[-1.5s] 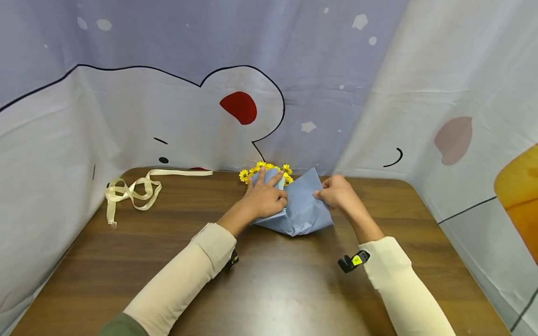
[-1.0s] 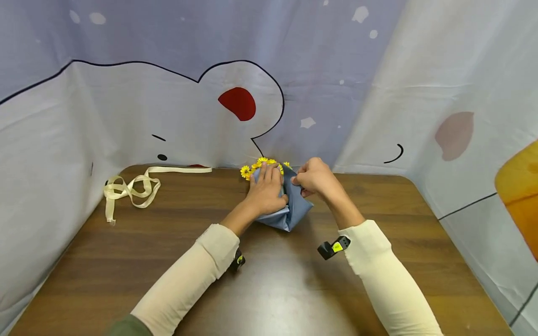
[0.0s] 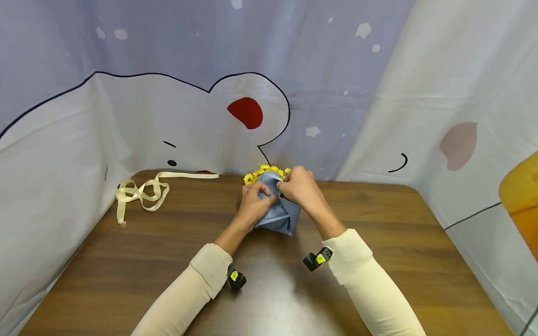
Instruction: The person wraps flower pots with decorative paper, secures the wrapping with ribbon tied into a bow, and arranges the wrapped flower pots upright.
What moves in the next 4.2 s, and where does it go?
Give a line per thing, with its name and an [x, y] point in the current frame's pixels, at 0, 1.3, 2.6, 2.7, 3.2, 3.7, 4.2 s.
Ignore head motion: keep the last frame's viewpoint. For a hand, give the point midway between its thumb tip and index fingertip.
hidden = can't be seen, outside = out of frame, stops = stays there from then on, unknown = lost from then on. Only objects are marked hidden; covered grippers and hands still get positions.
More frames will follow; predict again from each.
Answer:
blue wrapping paper: [278, 207] [268, 200] [269, 204] stops
left hand: [273, 195] [263, 193] [259, 190] [258, 194] [261, 199] stops
right hand: [285, 187] [284, 223] [270, 201] stops

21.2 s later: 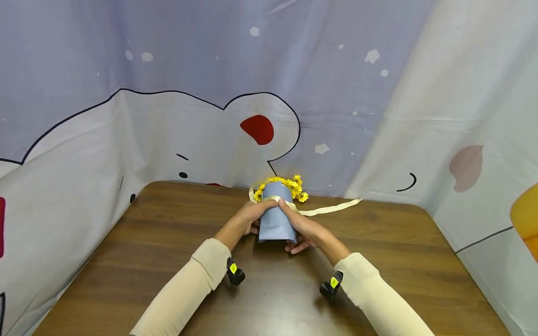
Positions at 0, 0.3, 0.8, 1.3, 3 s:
left hand: [272, 206] [272, 207] [273, 207] [251, 208] unknown

